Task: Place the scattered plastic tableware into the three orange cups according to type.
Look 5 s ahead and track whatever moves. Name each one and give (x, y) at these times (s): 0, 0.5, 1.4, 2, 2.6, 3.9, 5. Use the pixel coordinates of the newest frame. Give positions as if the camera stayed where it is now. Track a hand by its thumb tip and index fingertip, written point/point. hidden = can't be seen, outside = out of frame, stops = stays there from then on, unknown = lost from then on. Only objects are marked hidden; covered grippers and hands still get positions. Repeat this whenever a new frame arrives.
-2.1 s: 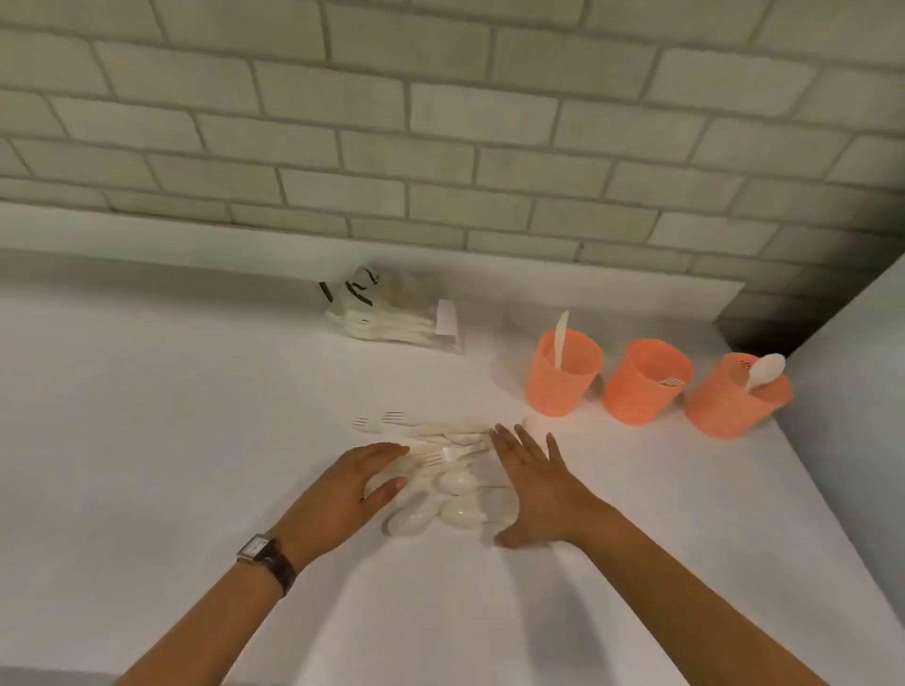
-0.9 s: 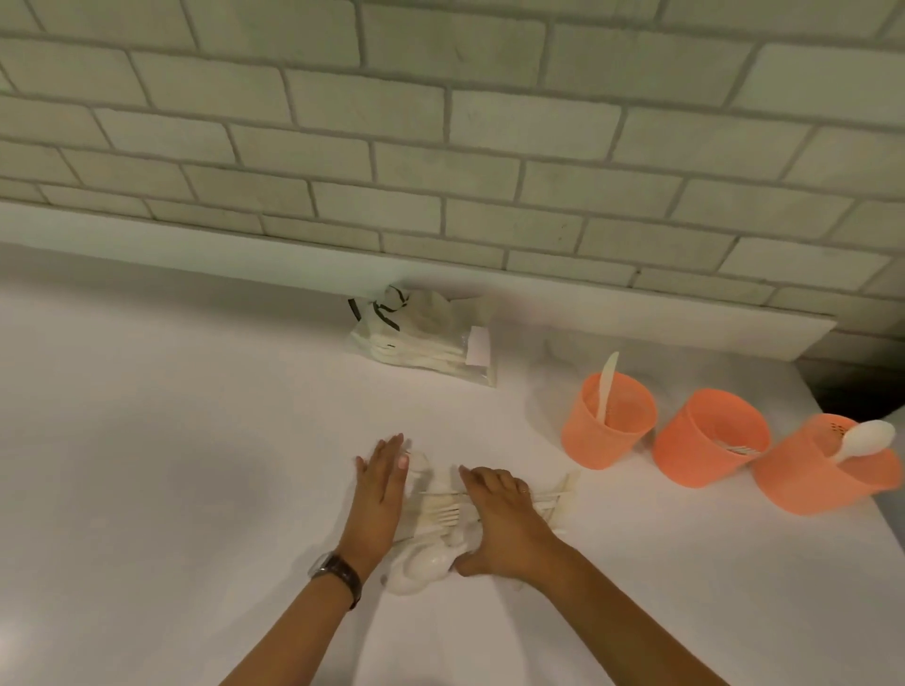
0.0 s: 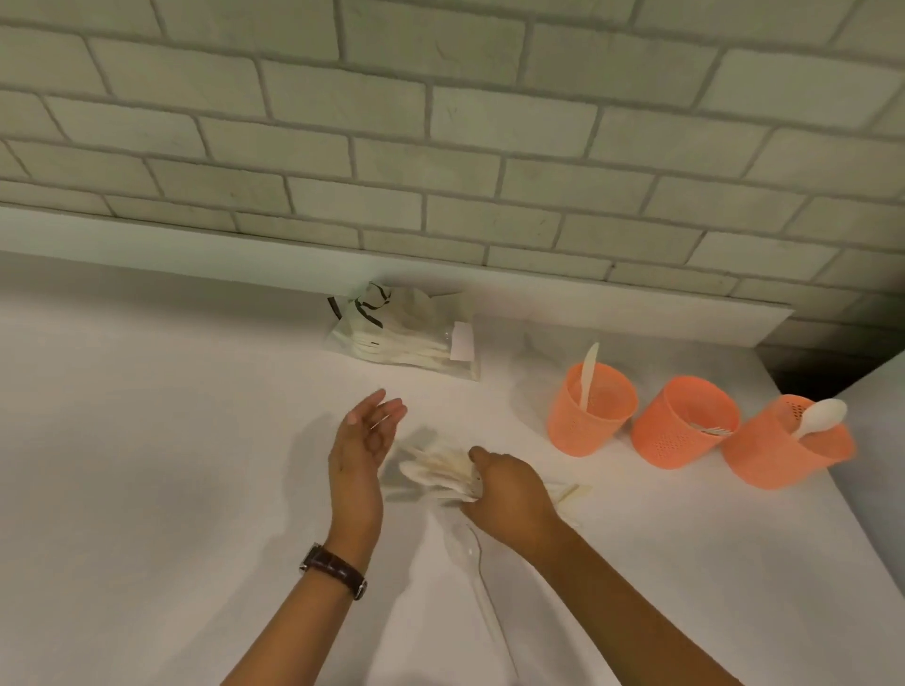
bunch of white plastic cutlery: (460, 478) (665, 483) (684, 588) (625, 577) (636, 554) (813, 526) (791, 533)
white plastic spoon: (478, 580) (483, 591) (559, 507) (514, 494) (590, 504) (777, 501) (746, 514)
white plastic knife: (566, 495) (566, 495) (582, 532) (553, 498) (597, 541) (696, 398) (592, 379)
left hand: (355, 410)/(388, 395) (521, 611)/(471, 599) (537, 520)/(533, 501) (501, 505)/(521, 519) (592, 557)/(600, 529) (689, 425)/(709, 410) (751, 517)/(773, 510)
right hand: (454, 491)/(468, 467) (630, 475)/(632, 464) (650, 552)/(656, 570) (593, 553)/(595, 558) (602, 533)/(561, 510) (774, 506)/(768, 502) (762, 520)/(725, 499)

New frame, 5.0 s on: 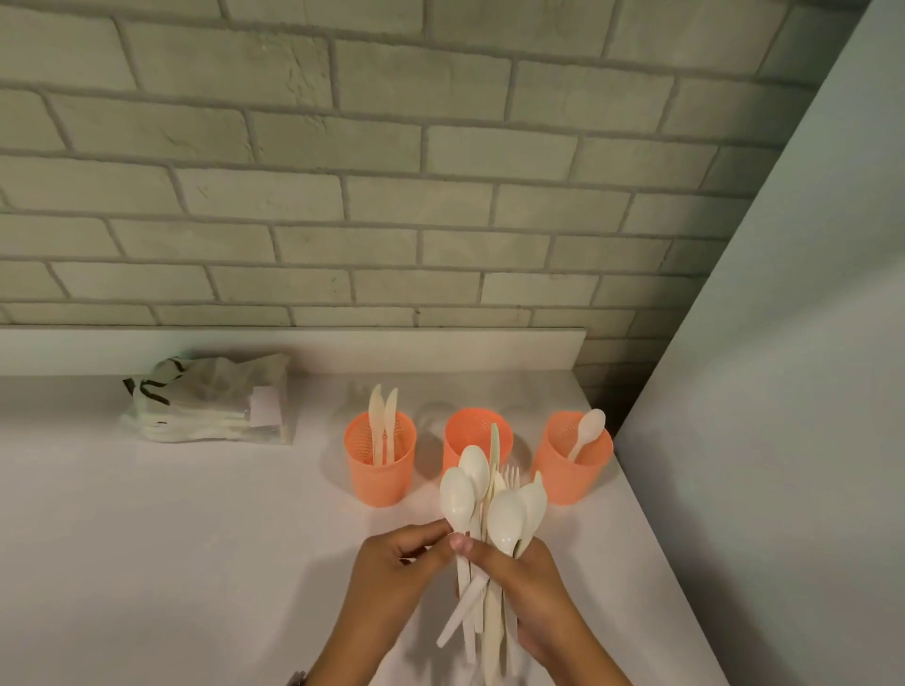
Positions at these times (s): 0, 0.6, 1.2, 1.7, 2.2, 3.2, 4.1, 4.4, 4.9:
bunch of white plastic cutlery: (493, 552) (636, 553) (636, 522) (641, 521) (650, 510) (460, 514) (490, 416) (492, 421) (486, 407)
white plastic spoon: (461, 540) (531, 407) hidden hidden hidden hidden hidden hidden hidden
white plastic spoon: (475, 488) (624, 494) (616, 465) (569, 390) hidden hidden hidden hidden hidden
left hand: (461, 542)/(470, 532) (522, 398)/(519, 398) (609, 448)/(602, 467) (567, 384)/(567, 382) (573, 418)/(575, 414) (439, 481)/(442, 473) (420, 473)/(450, 468) (403, 461)/(431, 434) (425, 455)/(448, 444)
right hand: (455, 545)/(450, 528) (599, 523)/(598, 533) (599, 496)/(597, 503) (605, 486)/(599, 496) (623, 490)/(601, 489) (426, 520)/(403, 518) (448, 402)/(450, 361) (445, 410)/(473, 345) (426, 407)/(434, 388)

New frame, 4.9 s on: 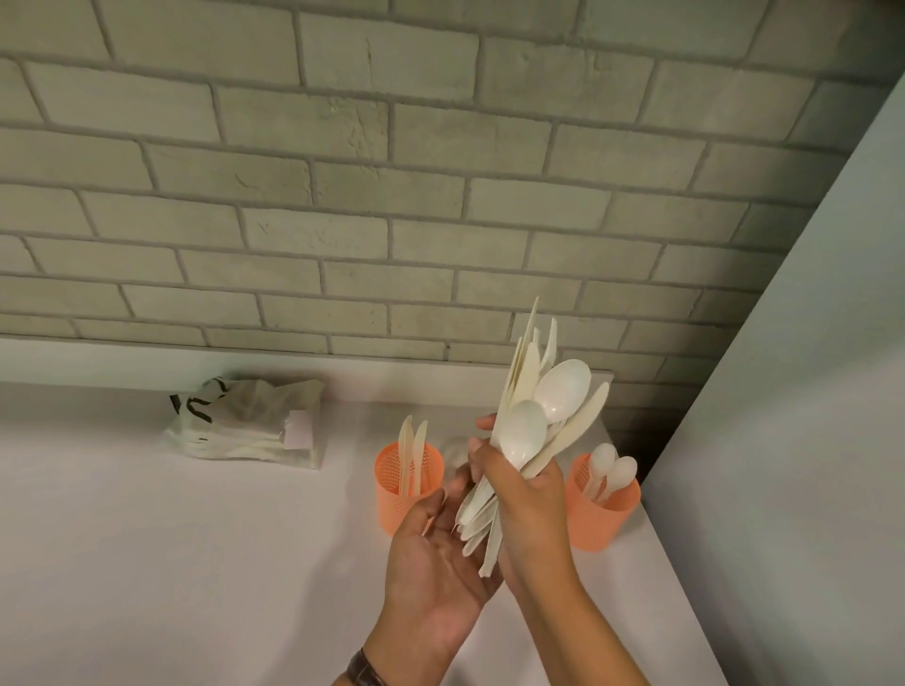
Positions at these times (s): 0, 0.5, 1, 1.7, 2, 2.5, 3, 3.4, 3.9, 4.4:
bunch of white plastic cutlery: (522, 446) (501, 452) (523, 474) (594, 537) (653, 559) (705, 577) (672, 548) (559, 544) (505, 552) (548, 542)
pair of white plastic spoons: hidden hidden hidden (560, 553) (603, 563) (610, 432) (615, 478) stops
pair of white plastic knives: hidden hidden hidden hidden hidden hidden hidden (521, 538) (456, 541) (379, 413)
left hand: (458, 489)/(482, 480) (453, 478)/(468, 456) (438, 491)/(457, 492) (575, 551)/(580, 553) (621, 568)/(621, 571) (611, 434)/(608, 436) (591, 473)/(589, 457) (538, 549)/(532, 574) (457, 544)/(468, 571) (383, 426)/(393, 432)
right hand: (466, 442)/(474, 424) (425, 482)/(436, 449) (471, 503)/(485, 515) (561, 545)/(547, 551) (621, 552)/(592, 571) (669, 566)/(665, 561) (639, 542)/(625, 558) (504, 583)/(499, 582) (470, 550)/(447, 583) (516, 538)/(508, 567)

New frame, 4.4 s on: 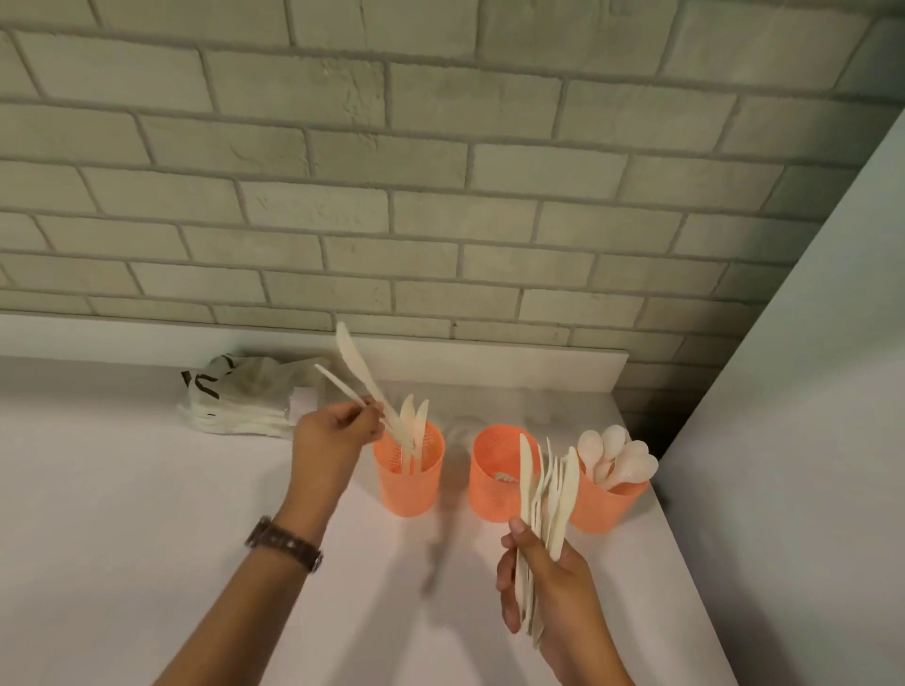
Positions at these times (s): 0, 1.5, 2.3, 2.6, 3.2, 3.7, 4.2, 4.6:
bunch of white plastic cutlery: (543, 526) (521, 524) (504, 537) (511, 532) (529, 501) (529, 518) (527, 516) (518, 492)
pair of white plastic knives: (368, 392) (412, 432) stops
white plastic knife: (525, 495) (386, 421) hidden hidden hidden hidden hidden hidden
white plastic knife: hidden hidden (441, 436) (381, 395) (402, 433) hidden hidden hidden
white plastic knife: hidden (540, 508) (517, 521) (527, 518) (531, 508) (397, 384) (421, 433) (436, 442)
left hand: (377, 405)/(387, 412) (388, 427)/(383, 420) (441, 468)/(460, 469) (378, 403)/(380, 399) (543, 544)/(529, 535) (408, 393)/(398, 394) (423, 439)/(410, 434) (531, 534)/(515, 548)
right hand: (509, 522)/(502, 551) (469, 545)/(464, 553) (461, 580)/(461, 590) (470, 554)/(483, 573) (491, 544)/(488, 531) (485, 541)/(490, 533) (538, 532)/(513, 528) (521, 530)/(523, 519)

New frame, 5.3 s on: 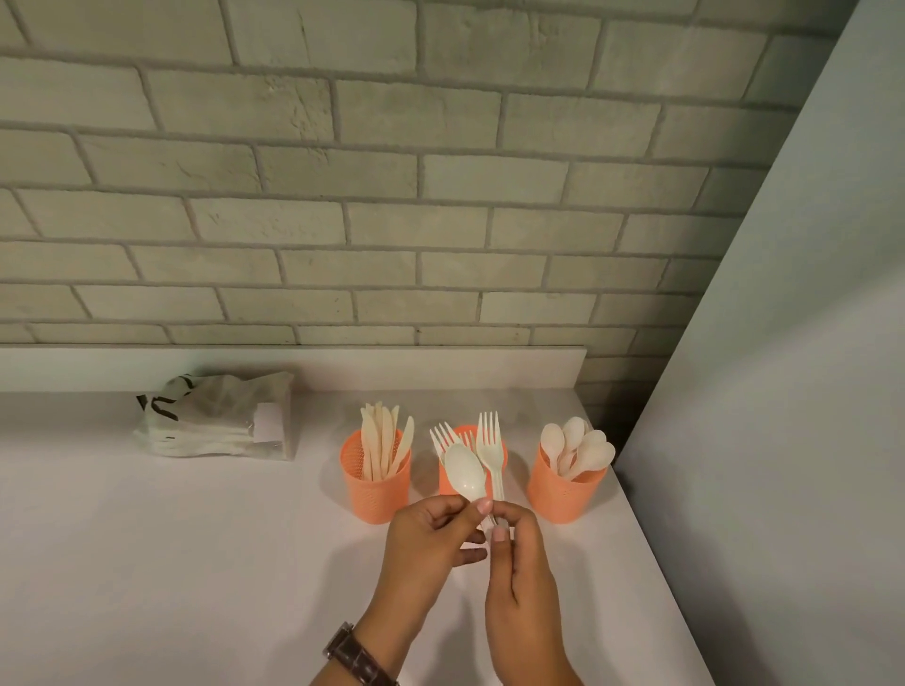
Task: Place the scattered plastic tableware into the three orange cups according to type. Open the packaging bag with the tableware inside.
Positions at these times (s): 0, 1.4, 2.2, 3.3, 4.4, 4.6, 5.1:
bunch of white plastic cutlery: (481, 474) (467, 444) (463, 451) stops
translucent zip bag of tableware: (218, 416) (218, 416) (218, 416) (181, 414) (86, 592) (48, 599) outside
white plastic spoon: (474, 491) (396, 498) (566, 445) hidden hidden hidden hidden
left hand: (489, 501)/(491, 514) (401, 501)/(404, 496) (576, 443)/(564, 426) (23, 537)/(30, 532) (22, 591)/(16, 593) outside outside
right hand: (495, 522)/(479, 510) (472, 439)/(473, 446) (588, 553)/(581, 534) (176, 448)/(199, 398) outside (171, 581)/(182, 539) (48, 563)/(40, 596)

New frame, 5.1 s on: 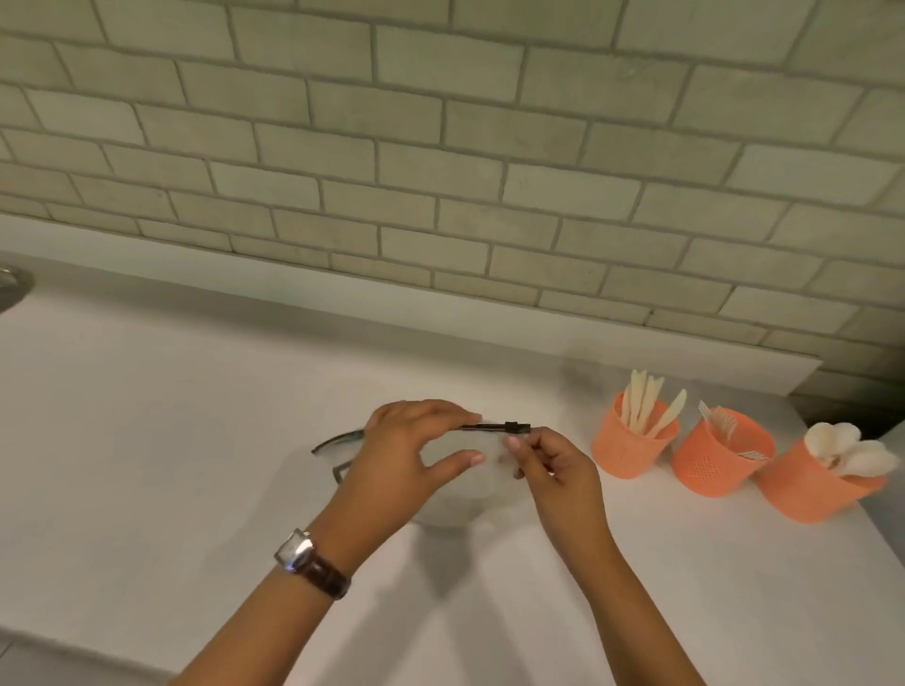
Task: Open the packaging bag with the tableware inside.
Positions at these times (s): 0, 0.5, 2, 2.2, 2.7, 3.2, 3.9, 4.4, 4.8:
translucent zip bag of tableware: (450, 478) (485, 465) (474, 496) (484, 501) (463, 495) (462, 502) (444, 485) (471, 488) (466, 476)
left hand: (490, 453)/(486, 417) (436, 421)/(433, 423) (365, 507)/(385, 490) (381, 498)/(388, 456) (391, 495)/(379, 478) (374, 479)/(381, 460) (338, 489)/(342, 490) (401, 467)/(393, 470) (378, 439)/(396, 440)
right hand: (508, 438)/(506, 460) (580, 434)/(572, 448) (552, 504)/(517, 493) (569, 498)/(555, 500) (567, 503)/(562, 504) (543, 490)/(524, 497) (540, 496)/(536, 494) (556, 500)/(546, 494) (552, 486)/(545, 476)

